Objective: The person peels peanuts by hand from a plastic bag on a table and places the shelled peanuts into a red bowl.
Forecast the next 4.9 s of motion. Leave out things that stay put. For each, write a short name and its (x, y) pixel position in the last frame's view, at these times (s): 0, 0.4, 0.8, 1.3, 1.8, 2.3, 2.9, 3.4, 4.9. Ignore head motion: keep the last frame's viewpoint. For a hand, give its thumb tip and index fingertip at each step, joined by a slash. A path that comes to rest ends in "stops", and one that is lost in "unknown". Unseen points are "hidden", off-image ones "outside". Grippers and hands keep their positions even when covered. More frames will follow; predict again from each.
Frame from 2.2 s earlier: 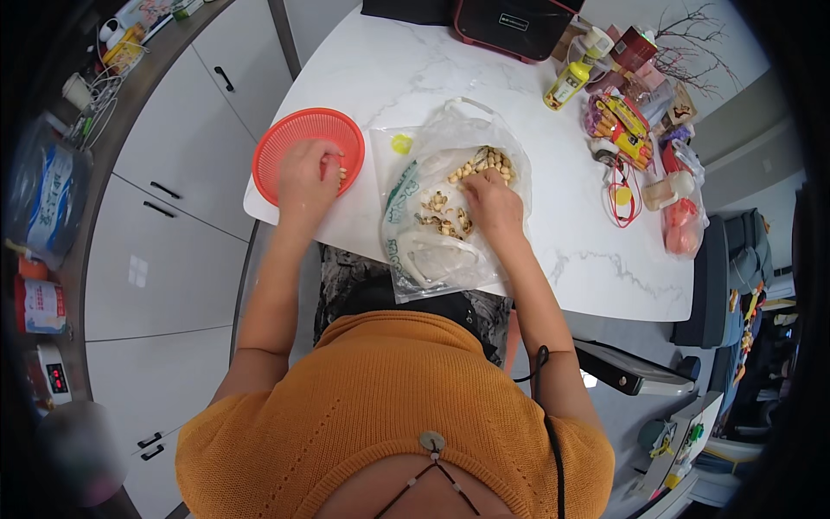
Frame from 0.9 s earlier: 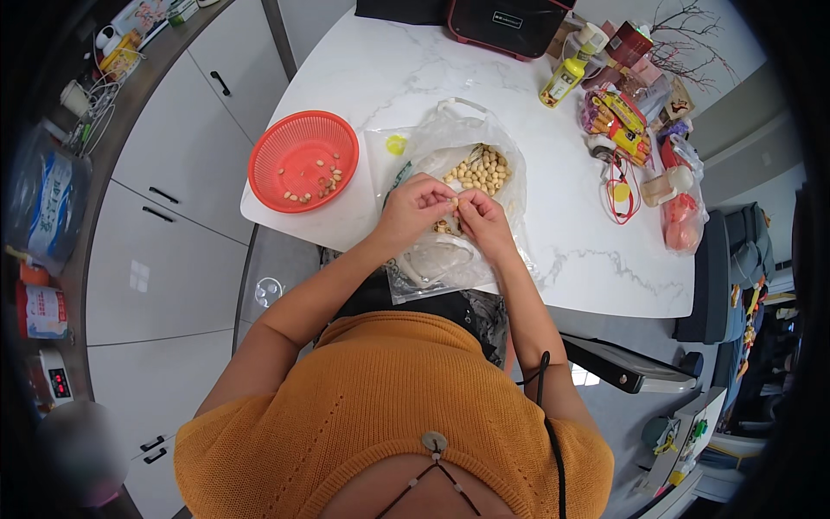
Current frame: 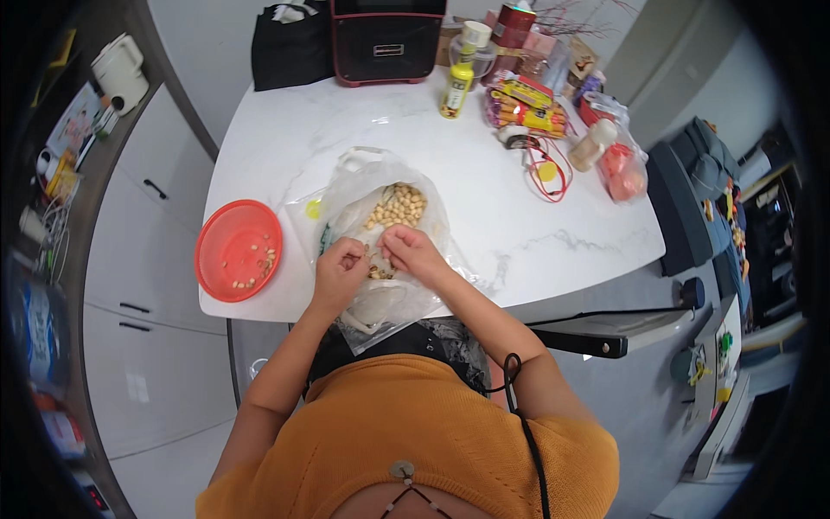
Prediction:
peanut in shell: (359, 258) (374, 252) (381, 251) (382, 254) (380, 255) (374, 254) (373, 247) (366, 246) hidden
left hand: (367, 258)/(362, 256) (374, 258)/(371, 249) (374, 260)/(374, 251) (376, 261)/(374, 253) (375, 264)/(372, 259) (371, 261)/(369, 258) (363, 248)/(367, 243) (359, 245)/(368, 240) (317, 251)/(320, 236)
right hand: (385, 237)/(380, 245) (389, 248)/(389, 246) (386, 253)/(386, 246) (388, 256)/(385, 248) (384, 261)/(382, 253) (379, 258)/(379, 252) (379, 250)/(378, 245) (375, 250)/(371, 241) (386, 233)/(383, 228)

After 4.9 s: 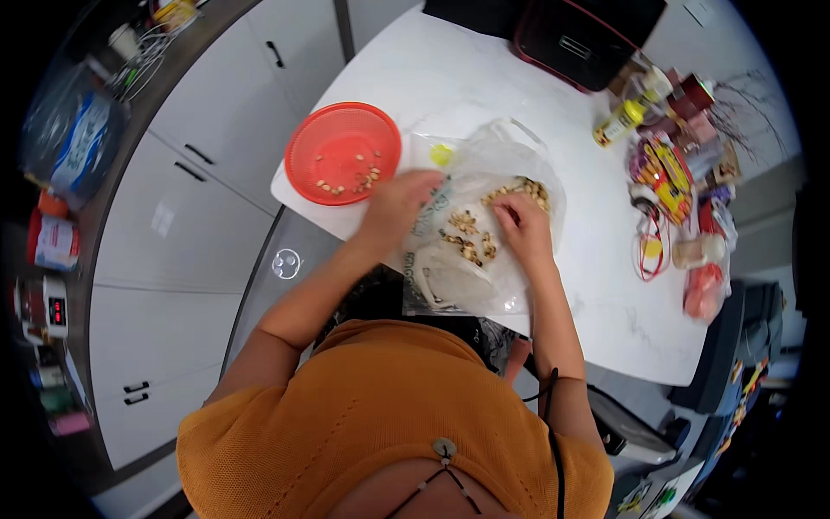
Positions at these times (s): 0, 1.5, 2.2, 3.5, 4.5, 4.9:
left hand: (428, 190)/(439, 177) (457, 204)/(465, 196) (459, 205)/(466, 196) (452, 206)/(461, 198) (451, 206)/(461, 198) (461, 211)/(466, 201)

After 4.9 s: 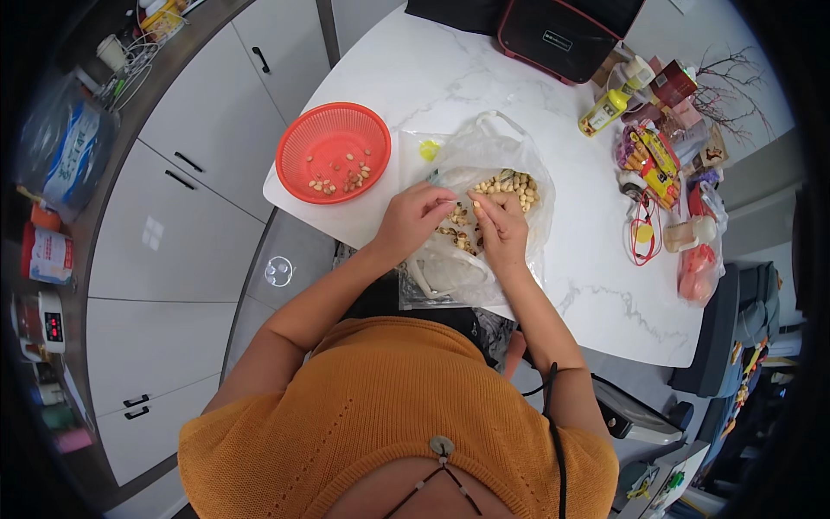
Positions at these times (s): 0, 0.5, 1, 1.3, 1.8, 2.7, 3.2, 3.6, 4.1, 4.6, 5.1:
left hand: (448, 206)/(452, 197) (465, 214)/(471, 213) (464, 213)/(469, 211) (464, 214)/(464, 209) (464, 218)/(465, 218) (453, 201)/(462, 204) (452, 200)/(461, 202) (455, 209)/(463, 201) (460, 211)/(465, 206) (460, 219)/(460, 213) (386, 168)/(380, 162)
right hand: (477, 211)/(474, 193) (473, 215)/(470, 195) (472, 216)/(472, 192) (472, 217)/(472, 206) (471, 218)/(472, 209) (469, 217)/(470, 206) (471, 216)/(472, 204) (474, 214)/(473, 201) (472, 215)/(470, 203) (483, 211)/(486, 198) (503, 195)/(504, 188)

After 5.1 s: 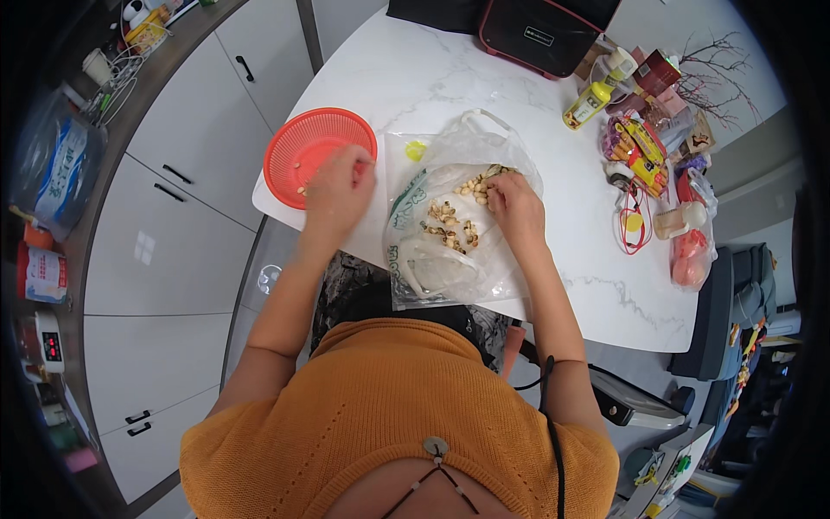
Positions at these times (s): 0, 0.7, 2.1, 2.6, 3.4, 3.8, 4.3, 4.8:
left hand: (373, 171)/(367, 166) (435, 198)/(439, 182) (456, 211)/(457, 207) stops
right hand: (491, 192)/(491, 185) (475, 200)/(475, 198) (463, 213)/(456, 215) (463, 209)/(462, 213) (469, 204)/(462, 218) (470, 203)/(467, 217) (468, 206)/(469, 212) (463, 211)/(466, 217)

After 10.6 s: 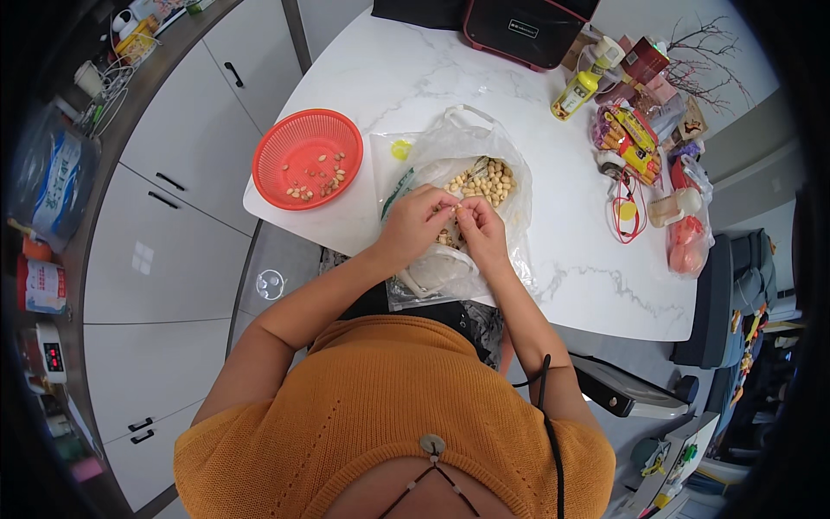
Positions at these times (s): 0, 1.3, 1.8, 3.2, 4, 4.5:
left hand: (450, 211)/(453, 201) (443, 220)/(441, 214) (446, 217)/(443, 212) (447, 212)/(448, 207) stops

